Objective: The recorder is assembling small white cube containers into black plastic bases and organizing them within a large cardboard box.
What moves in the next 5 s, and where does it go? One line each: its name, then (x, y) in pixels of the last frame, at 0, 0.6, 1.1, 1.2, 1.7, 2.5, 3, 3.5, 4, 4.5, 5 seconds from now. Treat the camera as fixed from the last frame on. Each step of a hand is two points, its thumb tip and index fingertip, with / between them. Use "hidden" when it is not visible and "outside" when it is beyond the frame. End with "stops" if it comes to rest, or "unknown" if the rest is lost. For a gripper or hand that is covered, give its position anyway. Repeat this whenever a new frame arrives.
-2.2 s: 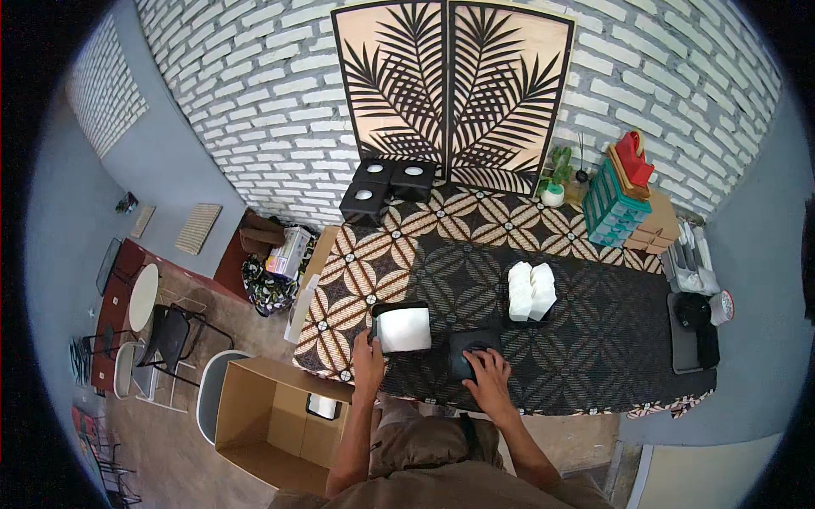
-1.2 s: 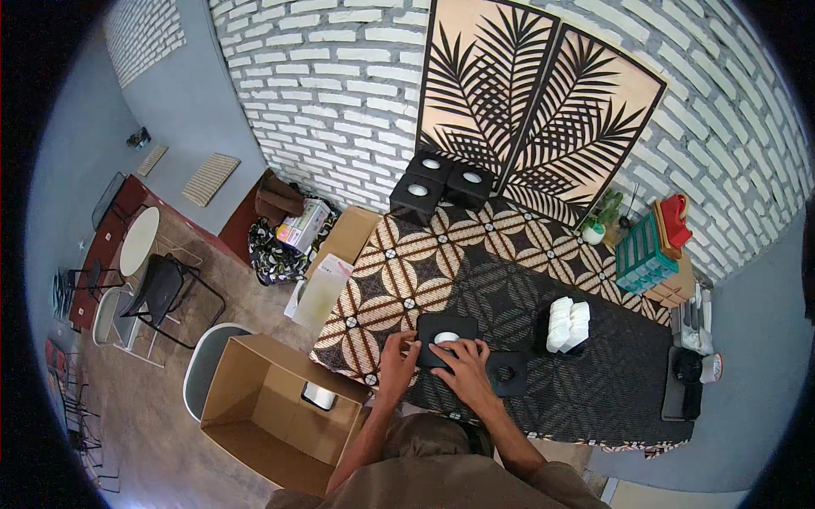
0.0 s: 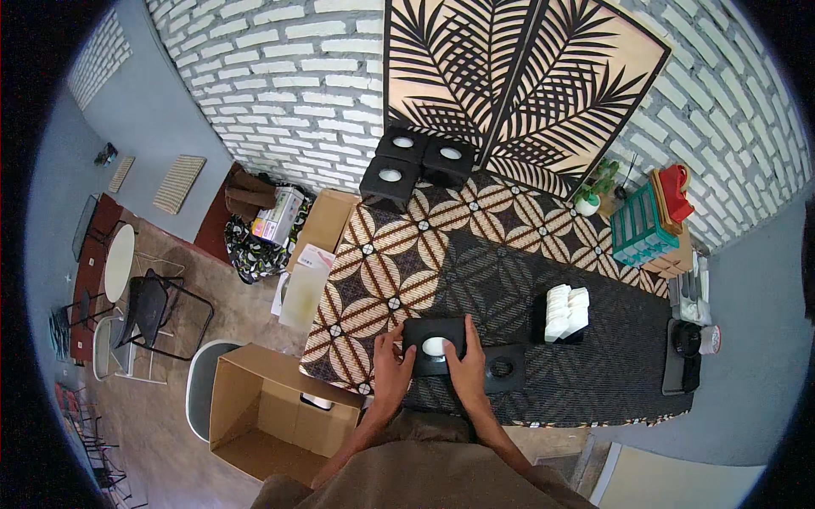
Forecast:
black tissue box base with white tissues: (433, 354) (430, 353) (434, 292) (437, 269) (436, 207) (439, 200) stops
black tissue box lid with oval hole: (433, 346) (430, 347) (435, 286) (438, 263) (438, 202) (442, 188) stops
black tissue box base with white tissues: (317, 401) (317, 401) (317, 401) (317, 401) (317, 401) (317, 401) (317, 401) (316, 401) (324, 390) (441, 335) (438, 335)
left hand: (412, 349)/(400, 325) (405, 336)/(396, 325) (408, 265)/(404, 261) (409, 245)/(400, 236) (408, 213)/(398, 197) (309, 433)/(317, 429) (345, 409)/(343, 409) (310, 423)/(309, 418) (294, 409)/(285, 392) (418, 336)/(406, 314) (403, 343)/(397, 323)
right hand: (450, 342)/(471, 317) (462, 334)/(464, 317) (452, 281)/(469, 268) (452, 257)/(472, 248) (451, 195)/(469, 197) (320, 412)/(318, 411) (348, 395)/(353, 380) (323, 403)/(326, 385) (358, 382)/(353, 367) (470, 362)/(476, 343) (487, 392)/(494, 371)

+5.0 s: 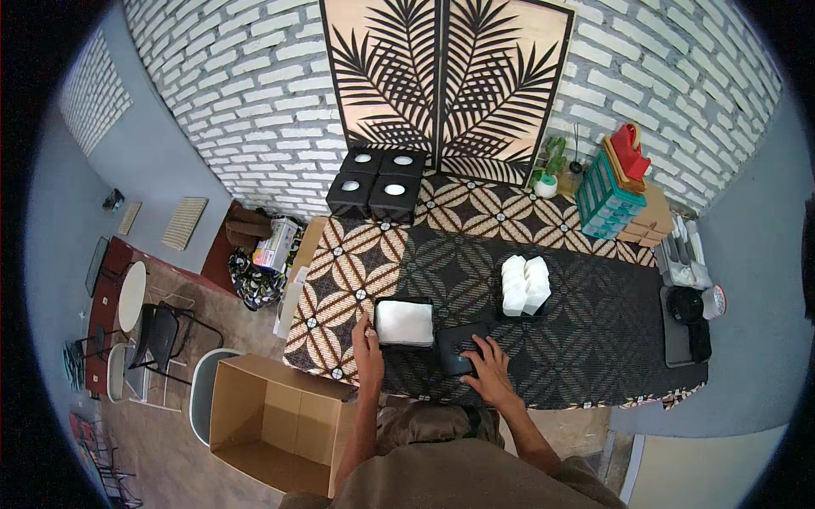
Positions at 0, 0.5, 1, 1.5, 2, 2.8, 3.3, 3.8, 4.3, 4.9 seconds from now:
black tissue box base with white tissues: (405, 323) (393, 323) (406, 330) (404, 331) (404, 331) (400, 327) (373, 240) (364, 157) (360, 145) (360, 145)
black tissue box lid with oval hole: (463, 349) (432, 324) (404, 322) (402, 323) (403, 322) (400, 319) (373, 233) (364, 149) (360, 135) (360, 135)
left hand: (371, 332)/(366, 314) (372, 333)/(371, 319) (378, 331)/(373, 319) (382, 333)/(374, 319) (385, 335)/(377, 319) (379, 303)/(378, 300) (351, 225)/(356, 225) (340, 156)/(348, 159) (334, 158)/(337, 157) (504, 321)/(494, 295)
right hand: (463, 379)/(467, 356) (428, 359)/(437, 333) (403, 353)/(405, 328) (402, 357)/(405, 331) (406, 357)/(408, 332) (430, 311)/(437, 301) (404, 226)/(415, 223) (381, 152)/(392, 157) (391, 158)/(400, 159) (547, 318)/(553, 312)

